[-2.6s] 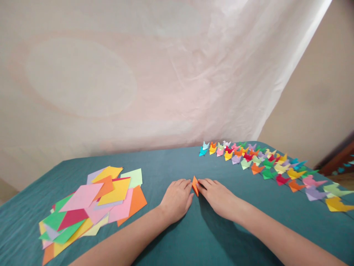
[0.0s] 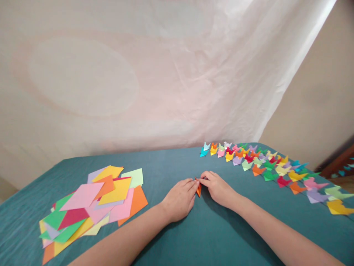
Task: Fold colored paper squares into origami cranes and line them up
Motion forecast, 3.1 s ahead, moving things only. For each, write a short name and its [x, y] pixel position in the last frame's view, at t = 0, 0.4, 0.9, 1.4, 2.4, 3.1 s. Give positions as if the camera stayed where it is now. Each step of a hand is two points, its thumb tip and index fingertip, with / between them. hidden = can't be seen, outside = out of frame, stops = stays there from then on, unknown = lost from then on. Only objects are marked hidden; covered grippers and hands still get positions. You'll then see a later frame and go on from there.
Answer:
left hand: [196, 197]/[201, 184] [196, 198]/[202, 187] [199, 200]/[202, 187] [201, 204]/[200, 190] [203, 209]/[201, 193] [203, 210]/[201, 194]

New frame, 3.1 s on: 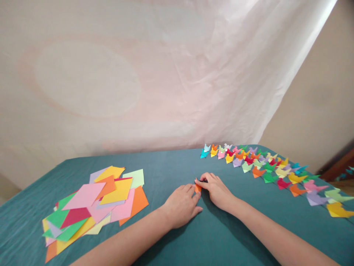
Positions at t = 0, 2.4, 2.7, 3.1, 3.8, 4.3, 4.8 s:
right hand: [204, 187]/[194, 183] [196, 195]/[198, 193] [201, 197]/[200, 197] [203, 192]/[199, 191] [204, 190]/[197, 189] [205, 191]/[198, 190] [202, 189]/[200, 193]

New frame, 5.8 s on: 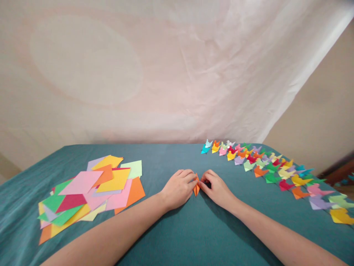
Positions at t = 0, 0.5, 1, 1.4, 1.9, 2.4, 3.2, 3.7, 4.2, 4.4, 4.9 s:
left hand: [196, 188]/[199, 184] [197, 200]/[199, 184] [201, 207]/[199, 185] [202, 210]/[199, 185] [202, 212]/[199, 187] [202, 212]/[198, 188] [204, 212]/[198, 188] [202, 215]/[198, 190] [188, 185]/[197, 185] [191, 189]/[199, 187] [191, 192]/[199, 187]
right hand: [200, 182]/[203, 186] [201, 183]/[202, 185] [207, 185]/[201, 186] [207, 188]/[201, 188] [207, 187]/[199, 188] [206, 187]/[198, 188] [204, 190]/[194, 187] [201, 192]/[192, 187] [201, 192]/[193, 190] [201, 192]/[194, 190] [206, 195]/[194, 190]

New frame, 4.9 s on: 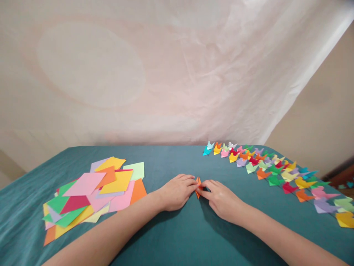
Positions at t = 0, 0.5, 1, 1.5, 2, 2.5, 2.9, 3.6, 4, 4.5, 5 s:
left hand: [194, 194]/[201, 189] [193, 195]/[201, 188] [193, 196]/[197, 193] [192, 202]/[197, 198] [192, 206]/[198, 198] [197, 213]/[197, 200] [193, 214]/[198, 204] [186, 195]/[195, 196] [190, 193]/[198, 189] [192, 192]/[199, 186] [191, 191]/[199, 186]

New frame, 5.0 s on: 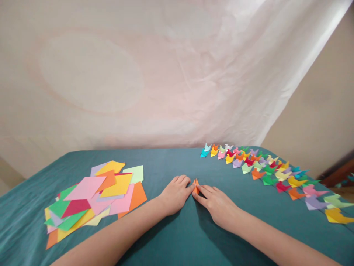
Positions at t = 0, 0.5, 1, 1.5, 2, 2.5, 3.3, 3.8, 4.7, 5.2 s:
partly folded orange paper crane: [196, 188] [196, 188] [196, 187] [197, 187] [200, 185] [206, 187] [209, 193] [207, 191] stops
left hand: [190, 192]/[197, 187] [193, 183]/[193, 181] [196, 188]/[193, 183] [198, 188]/[194, 185] [202, 185]/[198, 176] [211, 188]/[208, 184] [214, 189]/[211, 189] [214, 187]/[213, 188] [213, 184]/[212, 186] [213, 184]/[212, 186]
right hand: [206, 202]/[193, 194] [205, 203]/[193, 194] [209, 201]/[194, 194] [211, 200]/[197, 195] [211, 193]/[203, 191] [215, 182]/[211, 179] [215, 187]/[213, 184] [215, 185]/[214, 186] stops

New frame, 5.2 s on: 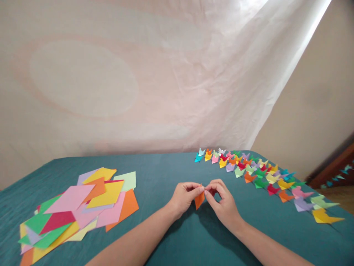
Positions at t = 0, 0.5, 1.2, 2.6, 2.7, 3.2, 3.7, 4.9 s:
partly folded orange paper crane: [199, 198] [198, 197] [203, 194] [200, 188] [201, 189] [199, 186] [193, 191] [192, 198]
left hand: [206, 189]/[205, 191] [205, 187]/[203, 193] [204, 188]/[205, 183] [201, 187]/[197, 182] [202, 188]/[197, 183] [200, 185]/[195, 181] [193, 191]/[189, 185] [187, 205]/[196, 201]
right hand: [207, 192]/[206, 193] [206, 192]/[204, 193] [208, 188]/[206, 192] [204, 189]/[204, 197] [205, 189]/[205, 197] [199, 193]/[202, 201] [194, 203]/[197, 212] [196, 202]/[190, 203]

